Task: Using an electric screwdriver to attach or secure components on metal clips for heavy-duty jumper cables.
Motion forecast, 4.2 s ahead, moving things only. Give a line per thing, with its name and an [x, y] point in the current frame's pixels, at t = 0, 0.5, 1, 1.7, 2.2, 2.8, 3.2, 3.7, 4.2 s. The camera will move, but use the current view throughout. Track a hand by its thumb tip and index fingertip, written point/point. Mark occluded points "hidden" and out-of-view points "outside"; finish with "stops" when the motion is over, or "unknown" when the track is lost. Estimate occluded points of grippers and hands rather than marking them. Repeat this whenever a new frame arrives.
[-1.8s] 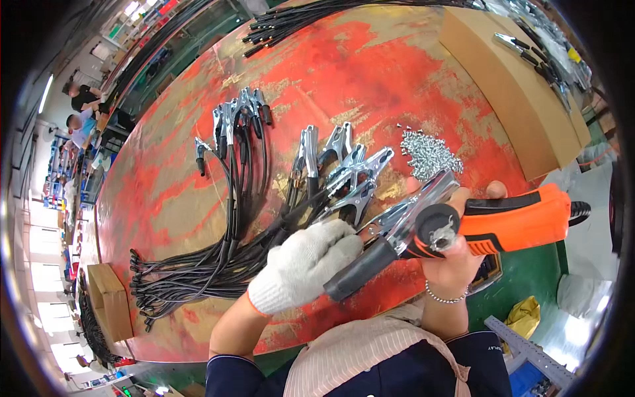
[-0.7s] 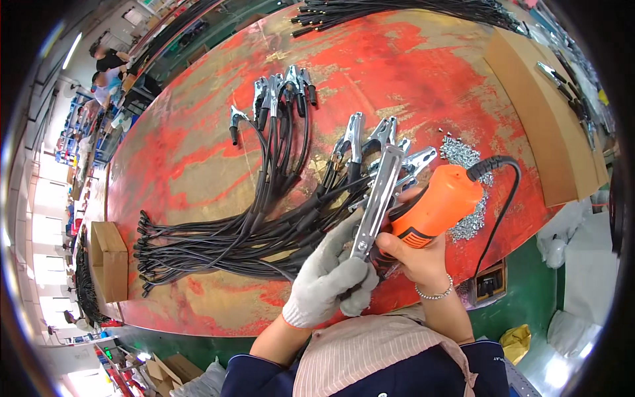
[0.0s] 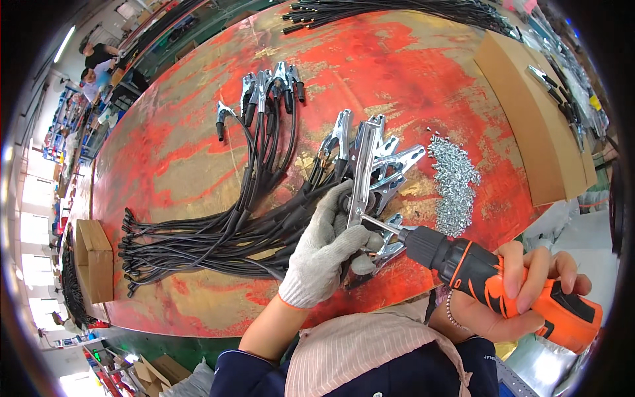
orange electric screwdriver: [496, 283] [481, 294] [482, 290] [433, 202] [467, 196] [488, 222] [490, 231] [412, 203] [409, 202]
metal clamp with black cable: [362, 171] [359, 168] [383, 175] [309, 144] [229, 120] stops
metal clamp with black cable: hidden hidden hidden hidden hidden [388, 226] [383, 156] [335, 181] [345, 186]
left hand: [365, 229]/[350, 189] [362, 229]/[344, 186] [369, 225]/[360, 188] [320, 184]/[306, 155] [369, 173]/[358, 166] [381, 236]/[376, 225] [359, 200]/[364, 189] [339, 248]/[347, 209] [339, 252]/[351, 211]
right hand: [522, 327]/[582, 286] [492, 335]/[570, 320] [483, 332]/[558, 316] [400, 214]/[424, 177] [449, 201]/[464, 166] [467, 234]/[487, 191] [456, 248]/[487, 199] [354, 225]/[380, 184] [351, 230]/[376, 185]

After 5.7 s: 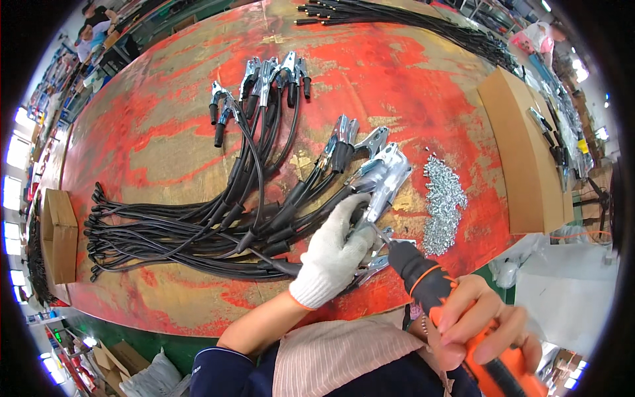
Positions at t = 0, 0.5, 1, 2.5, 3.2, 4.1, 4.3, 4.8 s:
orange electric screwdriver: [458, 318] [483, 294] [443, 223] [411, 225] [486, 298] [474, 309] [470, 311] [429, 221]
metal clamp with black cable: [385, 184] [392, 152] [273, 70] [230, 92] stops
metal clamp with black cable: hidden hidden hidden [348, 201] [347, 183] [338, 177] [349, 181] [394, 208]
left hand: [373, 234]/[366, 203] [350, 215]/[340, 169] [290, 141]/[266, 110] [347, 273]/[341, 224] [355, 241]/[345, 206] [352, 244]/[333, 204] [354, 244]/[335, 205] [351, 248]/[346, 200]
right hand: [440, 355]/[532, 364] [468, 305]/[517, 263] [413, 229]/[439, 198] [355, 243]/[382, 207] [505, 336]/[558, 297] [490, 339]/[549, 314] [485, 343]/[552, 325] [375, 243]/[394, 206]

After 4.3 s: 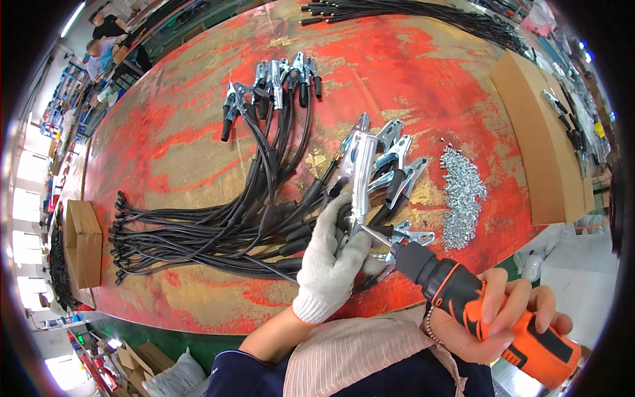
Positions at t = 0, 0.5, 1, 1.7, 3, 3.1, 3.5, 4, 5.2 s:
orange electric screwdriver: [481, 308] [440, 212] [466, 215] [493, 239] [420, 216] [422, 219] [492, 282] [490, 288] [434, 219]
metal clamp with black cable: [361, 177] [412, 200] [263, 80] [266, 89] stops
metal clamp with black cable: hidden hidden hidden [414, 222] [365, 195] [369, 200] [353, 176] [357, 175] [405, 203]
left hand: [366, 239]/[346, 201] [361, 243]/[351, 195] [275, 95]/[260, 65] [372, 240]/[369, 236] [353, 259]/[354, 219] [354, 261]/[356, 221] [360, 233]/[350, 199] [364, 231]/[349, 195] [369, 248]/[357, 199]
right hand: [494, 343]/[567, 324] [384, 237]/[404, 199] [450, 209]/[468, 181] [455, 244]/[488, 203] [367, 236]/[390, 200] [370, 241]/[392, 203] [498, 304]/[569, 256] [515, 318]/[572, 279] [377, 239]/[404, 203]

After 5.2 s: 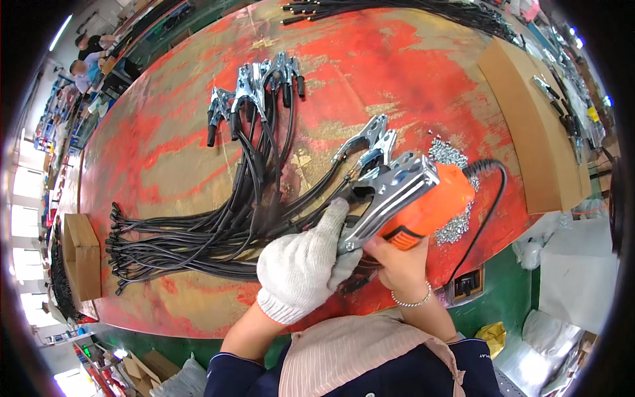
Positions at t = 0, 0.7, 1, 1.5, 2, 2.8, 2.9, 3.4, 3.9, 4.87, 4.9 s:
orange electric screwdriver: [419, 216] [478, 218] [488, 243] [473, 248] [422, 218] [493, 289] [491, 286] [482, 302] [487, 305] [468, 214] [468, 214]
metal clamp with black cable: [389, 201] [272, 99] [272, 99] [272, 99] [272, 99] [272, 99] [272, 99] [272, 99] [272, 99] hidden hidden
metal clamp with black cable: [382, 149] [376, 159] [402, 226] [381, 201] [365, 196] [350, 172] [350, 171] [357, 175] [385, 185] [260, 96] [260, 96]
left hand: [353, 250]/[336, 200] [349, 173]/[340, 173] [359, 240]/[361, 231] [363, 269]/[351, 251] [351, 267]/[350, 217] [362, 235]/[346, 193] [360, 233]/[345, 191] [365, 237]/[349, 197] [374, 236]/[363, 204] [322, 173]/[312, 151] [338, 195]/[331, 176]
right hand: [361, 239]/[388, 201] [461, 212]/[483, 185] [443, 250]/[485, 208] [434, 260]/[468, 210] [364, 241]/[391, 198] [517, 328]/[580, 290] [518, 320]/[577, 280] [483, 358]/[565, 340] [464, 350]/[566, 325] [448, 212]/[466, 184] [454, 213]/[470, 185]

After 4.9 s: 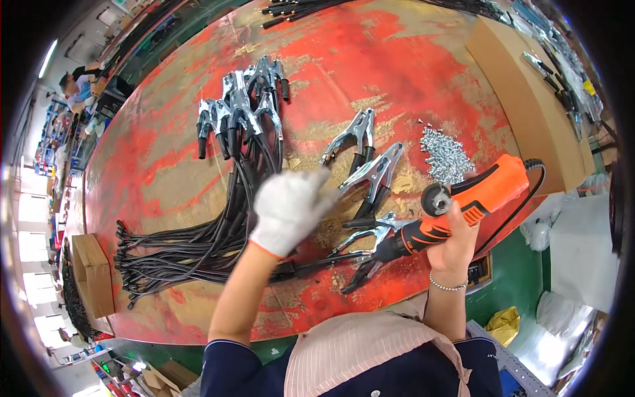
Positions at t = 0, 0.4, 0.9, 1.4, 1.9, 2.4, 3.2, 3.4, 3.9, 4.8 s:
orange electric screwdriver: [464, 205] [460, 208] [431, 217] [414, 226] [489, 298] [475, 305] [463, 308] [457, 316] [433, 219] [483, 217]
metal clamp with black cable: [379, 171] [379, 198] [364, 191] [356, 207] [355, 173] [362, 177] [341, 167] [353, 165] [361, 165] [206, 117]
metal clamp with black cable: hidden [391, 161] [391, 161] [391, 161] [391, 161] [391, 161] [391, 161] [391, 161] [391, 161] [383, 150]
left hand: [329, 195]/[321, 176] [342, 222]/[345, 224] [341, 255]/[333, 220] [338, 270]/[332, 226] [357, 234]/[350, 202] [362, 234]/[354, 201] [353, 226]/[335, 197] [357, 225]/[344, 196] [338, 233]/[320, 185] [344, 175]/[334, 175]
right hand: [448, 206]/[464, 174] [437, 209]/[457, 177] [384, 232]/[417, 193] [357, 249]/[386, 205] [511, 349]/[578, 310] [495, 361]/[574, 323] [470, 342]/[555, 325] [445, 340]/[543, 336] [382, 238]/[414, 182] [463, 219]/[488, 182]

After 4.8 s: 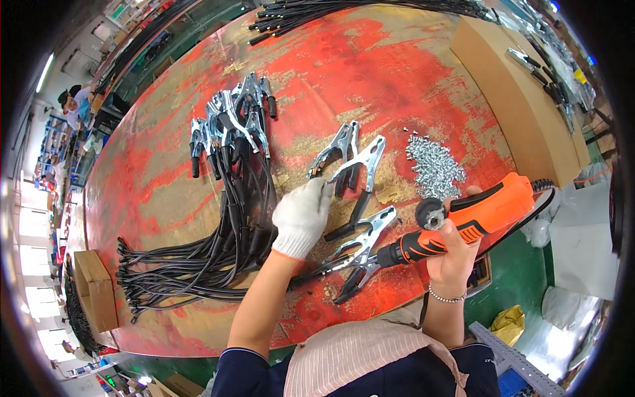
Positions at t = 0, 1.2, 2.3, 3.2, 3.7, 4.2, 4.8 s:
orange electric screwdriver: [464, 222] [384, 226] [465, 313] [482, 316] [407, 211] [447, 219] [470, 248]
metal clamp with black cable: [365, 162] [325, 218] [317, 192] [315, 151] [262, 155] [224, 141] [224, 141]
metal clamp with black cable: [337, 143] [337, 143] [337, 143] [337, 143] [337, 143] [332, 142] [403, 242]
left hand: [329, 189]/[320, 189] [321, 284]/[320, 239] [332, 254]/[316, 214] [298, 223]/[273, 189] [279, 233]/[263, 199] [314, 172]/[302, 175] [364, 288]/[359, 259]
right hand: [442, 226]/[469, 187] [331, 255]/[354, 207] [509, 365]/[573, 316] [530, 368]/[553, 338] [363, 233]/[388, 191] [415, 225]/[442, 187] [437, 250]/[468, 204]

